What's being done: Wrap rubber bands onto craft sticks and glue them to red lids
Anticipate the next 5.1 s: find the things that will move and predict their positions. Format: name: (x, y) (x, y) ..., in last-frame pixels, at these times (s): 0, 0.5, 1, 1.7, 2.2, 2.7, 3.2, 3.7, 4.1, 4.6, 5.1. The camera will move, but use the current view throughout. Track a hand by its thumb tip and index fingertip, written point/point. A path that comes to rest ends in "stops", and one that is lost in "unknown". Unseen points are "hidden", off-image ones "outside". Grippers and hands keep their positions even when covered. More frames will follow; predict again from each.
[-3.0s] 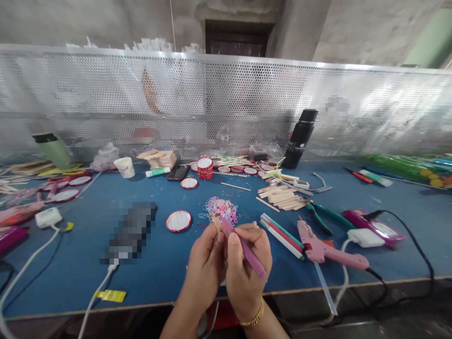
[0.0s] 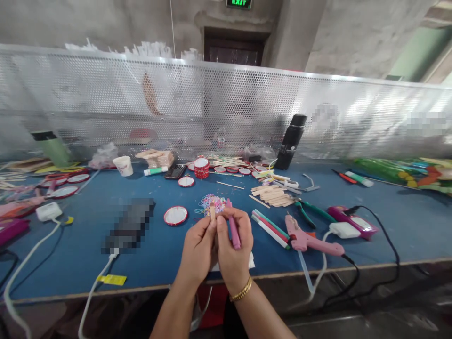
pink marker pen: (233, 224) (232, 225) (230, 228) (228, 226) (228, 226) (235, 223) (237, 246) (231, 241) (256, 229) (237, 229) (241, 230)
wooden craft stick: (213, 215) (207, 214) (200, 215) (199, 215) (191, 212) (199, 218) (204, 221) (210, 222) (209, 220) (203, 217) (202, 214)
left hand: (221, 219)/(222, 232) (216, 221)/(215, 236) (214, 220)/(211, 232) (216, 225)/(209, 227) (213, 246)/(201, 228) (216, 243)/(209, 225) (221, 242)/(213, 222) (227, 246)/(221, 229) (224, 244)/(219, 222) (219, 236)/(215, 221) (209, 224)/(212, 230)
right hand: (222, 217)/(223, 215) (224, 219)/(223, 216) (223, 221)/(222, 216) (222, 220)/(219, 215) (221, 222)/(218, 215) (224, 219)/(226, 210) (223, 244)/(219, 236) (228, 242)/(217, 235) (246, 228)/(242, 224) (227, 225)/(231, 219) (238, 222)/(232, 210)

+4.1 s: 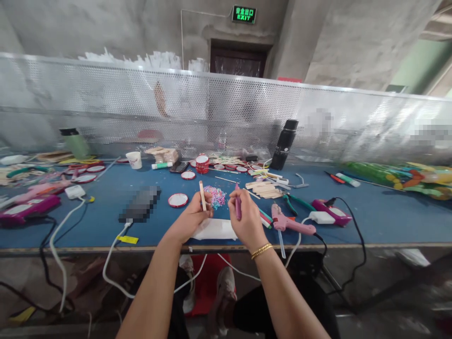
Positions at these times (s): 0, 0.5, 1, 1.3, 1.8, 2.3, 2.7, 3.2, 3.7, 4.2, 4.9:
pink marker pen: (238, 203) (224, 203) (225, 201) (223, 208) (225, 214) stops
wooden craft stick: (203, 197) (198, 194) (197, 190) (203, 199) (202, 205) (207, 208) stops
left hand: (214, 214)/(211, 200) (210, 209)/(208, 199) (202, 196)/(204, 204) (205, 204)/(208, 214) (211, 210)/(207, 218) (213, 215)/(210, 218) (210, 214)/(208, 221) (211, 214)/(209, 217) stops
right hand: (231, 203)/(228, 200) (216, 201)/(220, 196) (223, 195)/(220, 188) (217, 199)/(219, 199) (218, 204)/(217, 205) (221, 205)/(219, 210) (218, 206)/(216, 211) (222, 205)/(219, 211) (221, 205)/(218, 210) (217, 206)/(216, 211) (218, 208)/(216, 211)

